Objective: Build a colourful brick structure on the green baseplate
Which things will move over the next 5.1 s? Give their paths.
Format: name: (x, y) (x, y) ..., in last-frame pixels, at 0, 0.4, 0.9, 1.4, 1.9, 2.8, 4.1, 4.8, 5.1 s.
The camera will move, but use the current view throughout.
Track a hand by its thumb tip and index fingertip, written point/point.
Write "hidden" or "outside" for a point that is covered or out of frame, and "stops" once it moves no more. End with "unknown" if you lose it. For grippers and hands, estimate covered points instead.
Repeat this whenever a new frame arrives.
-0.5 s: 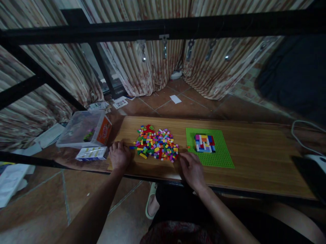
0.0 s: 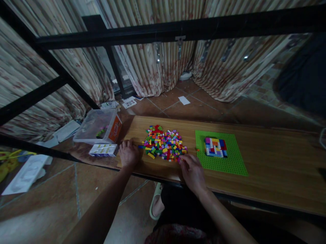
right hand: (182, 161)/(178, 158) (175, 160)/(171, 158) (166, 158)/(162, 156) (166, 161)/(161, 158) (175, 158)/(169, 157) (187, 156)/(187, 147) (183, 161)/(188, 148) (176, 149)/(175, 147) (175, 147)/(174, 146)

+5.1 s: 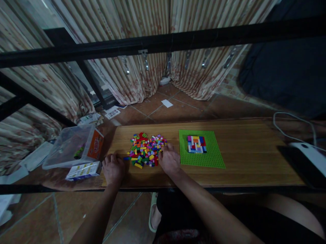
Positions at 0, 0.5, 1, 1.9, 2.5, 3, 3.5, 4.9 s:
small yellow brick: hidden (175, 151) (201, 145) (201, 143) (201, 143) (201, 143) (201, 143) hidden
right hand: (161, 153)/(161, 151) (174, 153)/(175, 153) (202, 146)/(201, 144) (204, 143)/(199, 144) (202, 142)/(204, 138) (201, 141)/(203, 137) (201, 140)/(203, 137) (166, 159)/(165, 155)

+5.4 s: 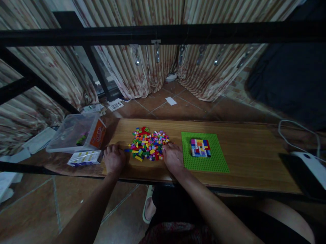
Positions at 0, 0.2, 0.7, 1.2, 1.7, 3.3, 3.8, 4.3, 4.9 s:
small yellow brick: hidden hidden hidden hidden hidden hidden hidden (198, 211) (217, 154)
left hand: (119, 150)/(118, 145) (119, 150)/(118, 145) (119, 150)/(119, 146) (120, 150)/(119, 146) (120, 150)/(120, 146) (196, 216)/(199, 228) unknown
right hand: (164, 149)/(163, 151) (166, 149)/(163, 150) (172, 155)/(172, 156) (159, 153)/(156, 149) (154, 152)/(153, 152) (197, 216)/(195, 224) unknown

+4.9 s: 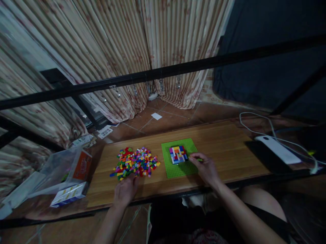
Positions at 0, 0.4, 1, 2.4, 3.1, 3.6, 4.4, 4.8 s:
small yellow brick: (189, 158) (183, 153) (183, 153) hidden hidden hidden hidden (182, 152)
left hand: (136, 178)/(135, 180) (135, 178)/(133, 179) (135, 177)/(133, 180) (182, 154)/(182, 154) stops
right hand: (190, 158)/(190, 158) (183, 152)/(183, 152) (184, 152)/(183, 152) (183, 152)/(181, 152) (187, 149)/(183, 153) (184, 151)/(182, 152) stops

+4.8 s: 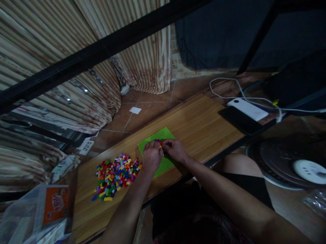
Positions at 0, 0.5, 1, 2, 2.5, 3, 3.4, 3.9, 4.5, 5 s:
yellow-orange brick: (140, 167) (140, 167) (140, 167) (140, 167) (140, 167) (142, 168) (134, 187) (125, 201) (127, 204) (125, 209)
left hand: (160, 148)/(160, 147) (160, 147)/(160, 147) (158, 148)/(158, 148) (148, 186)/(144, 173) (105, 212)/(96, 204) (111, 206)/(97, 197) (130, 194)/(132, 186) (124, 202)/(130, 201) (121, 207)/(128, 203) (125, 209)/(129, 207)
right hand: (163, 145)/(162, 147) (164, 145)/(162, 147) (162, 146)/(161, 146) (164, 145)/(165, 146) (149, 169)/(147, 167) (143, 170)/(142, 167) (133, 191)/(135, 187) (123, 204)/(129, 203) (128, 200)/(130, 201) (124, 208)/(131, 208)

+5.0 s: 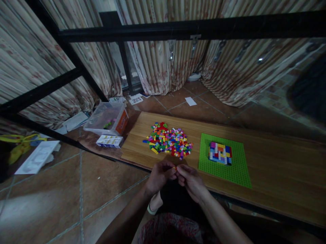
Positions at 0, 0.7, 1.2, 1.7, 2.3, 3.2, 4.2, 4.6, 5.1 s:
yellow brick: (155, 150) (155, 151) (154, 151) (159, 156) (167, 164) hidden hidden hidden hidden
green brick: hidden hidden hidden hidden hidden hidden (167, 139) (206, 152) (233, 159)
left hand: (178, 168)/(175, 169) (163, 157)/(164, 153) (152, 153)/(155, 148) (154, 155)/(156, 155) (172, 166)/(170, 168) (162, 157)/(162, 152) (157, 152)/(155, 150) (163, 152)/(160, 148) (217, 169)/(219, 161)
right hand: (177, 167)/(177, 171) (173, 157)/(170, 158) (172, 161)/(170, 163) (169, 162)/(167, 162) (171, 163)/(170, 167) (167, 148)/(164, 145) (168, 142)/(166, 140) (210, 154)/(207, 152) (238, 162)/(234, 161)

